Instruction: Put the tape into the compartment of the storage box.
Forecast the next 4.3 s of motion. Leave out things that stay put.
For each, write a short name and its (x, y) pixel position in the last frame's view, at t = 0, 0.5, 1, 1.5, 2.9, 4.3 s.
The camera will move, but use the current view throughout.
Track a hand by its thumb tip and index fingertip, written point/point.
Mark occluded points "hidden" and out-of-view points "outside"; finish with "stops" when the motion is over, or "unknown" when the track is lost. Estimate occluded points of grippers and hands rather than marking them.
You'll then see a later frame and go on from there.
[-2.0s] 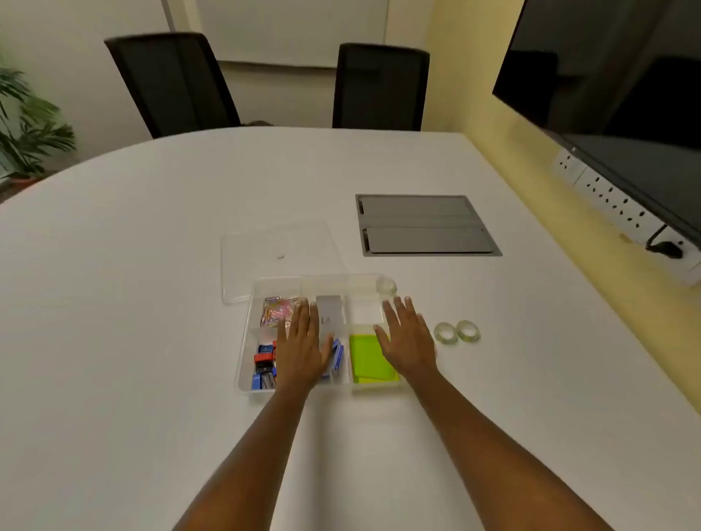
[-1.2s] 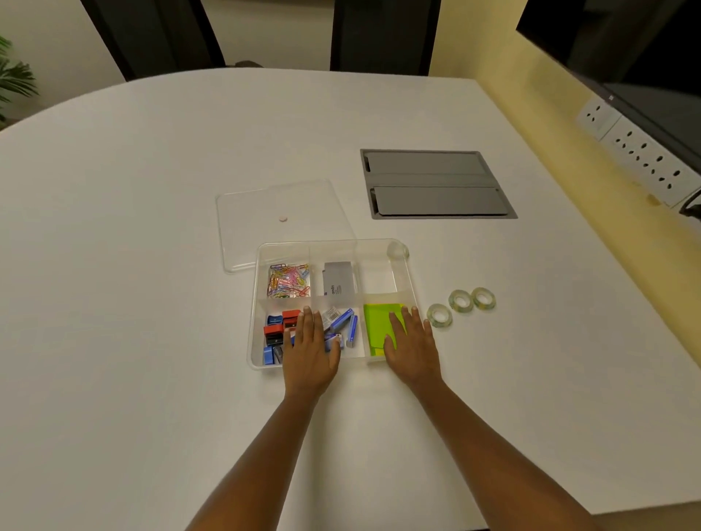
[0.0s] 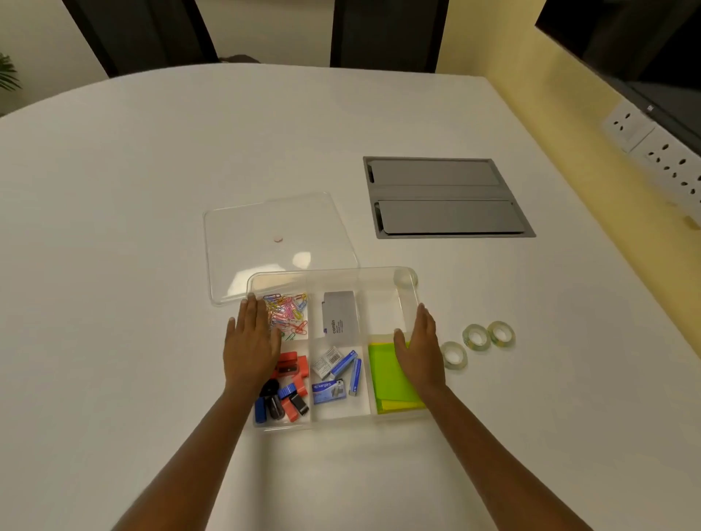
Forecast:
clear tape roll: (405, 279) (405, 279) (429, 275) (384, 328) (377, 325) (377, 325)
right hand: (400, 328)/(424, 303) (426, 293)/(416, 282) (428, 279)/(434, 280) (392, 322)/(395, 315) (444, 325)/(442, 315) (476, 335)/(483, 321)

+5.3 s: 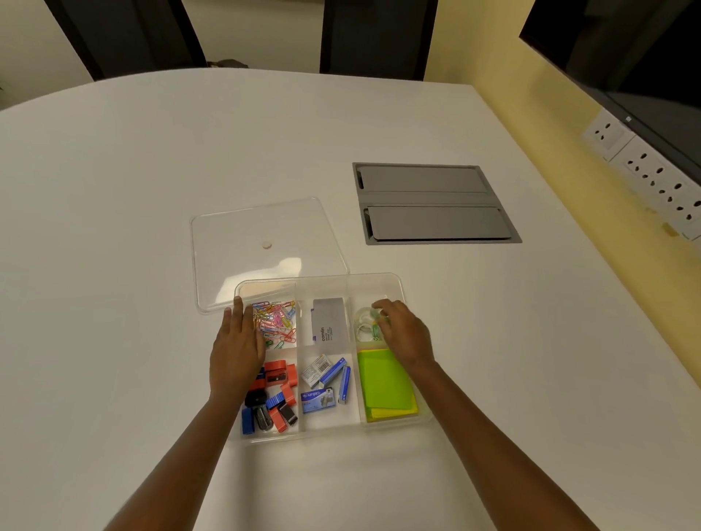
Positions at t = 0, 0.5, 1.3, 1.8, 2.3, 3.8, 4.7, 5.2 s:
left hand: (259, 329)/(250, 303) (258, 330)/(251, 305) (259, 330)/(252, 306) (258, 330)/(252, 307) (258, 331)/(252, 311) (262, 329)/(257, 311) stops
right hand: (382, 317)/(375, 303) (392, 316)/(382, 303) (387, 306)/(379, 304) (376, 310)/(370, 292) (370, 326)/(360, 317) (381, 316)/(372, 306) (383, 317)/(367, 309) (399, 330)/(383, 321)

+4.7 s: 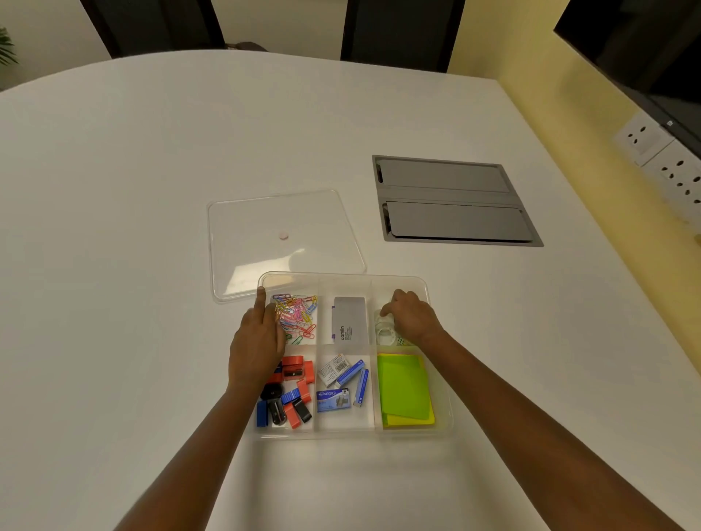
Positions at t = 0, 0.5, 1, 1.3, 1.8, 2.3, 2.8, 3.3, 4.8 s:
right hand: (400, 316)/(384, 307) (416, 330)/(400, 320) (403, 337)/(401, 322) (387, 326)/(390, 317) (400, 297)/(402, 294) (391, 331)/(402, 317) (383, 331)/(400, 320) (397, 334)/(405, 320) (411, 322)/(400, 311)

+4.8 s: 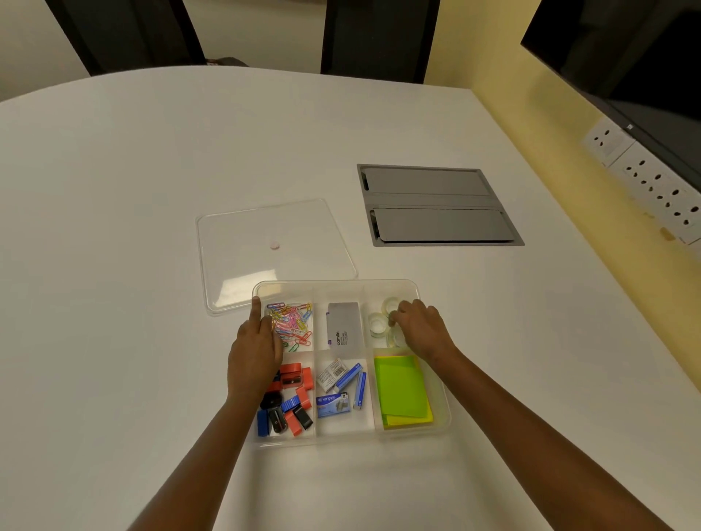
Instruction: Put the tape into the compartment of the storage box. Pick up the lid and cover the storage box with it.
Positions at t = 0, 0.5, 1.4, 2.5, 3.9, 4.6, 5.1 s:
clear plastic lid with red dot: (275, 249) (275, 249) (275, 249) (260, 229) (312, 294) (351, 323) (342, 333)
left hand: (274, 331)/(269, 322) (275, 330)/(269, 312) (225, 330)/(227, 303) (160, 301)/(180, 277) (185, 184)/(174, 197) (243, 358)/(248, 348) (243, 368)/(241, 363)
right hand: (405, 323)/(393, 314) (400, 330)/(386, 314) (403, 335)/(407, 316) (401, 330)/(409, 306) (418, 300)/(411, 295) (437, 318)/(432, 310) (420, 319)/(423, 315)

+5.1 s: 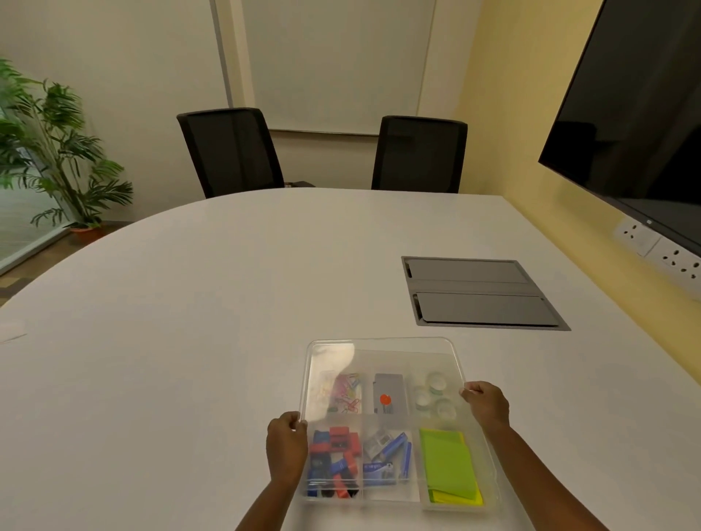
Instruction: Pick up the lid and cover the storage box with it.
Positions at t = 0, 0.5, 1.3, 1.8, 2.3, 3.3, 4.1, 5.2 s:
clear plastic lid with red dot: (388, 405) (389, 417) (389, 418) (388, 418) (389, 418) (389, 422) (390, 424) (388, 418)
left hand: (300, 423)/(298, 419) (298, 433)/(305, 434) (311, 455)/(300, 461) (319, 460)/(293, 438) (393, 467)/(378, 421) (344, 371)/(323, 345) (345, 376)/(324, 347) (386, 427)/(368, 394)
right hand: (463, 392)/(467, 390) (470, 408)/(473, 403) (480, 441)/(483, 463) (483, 446)/(488, 428) (394, 455)/(397, 419) (424, 370)/(438, 345) (425, 369)/(437, 344) (397, 426)/(411, 396)

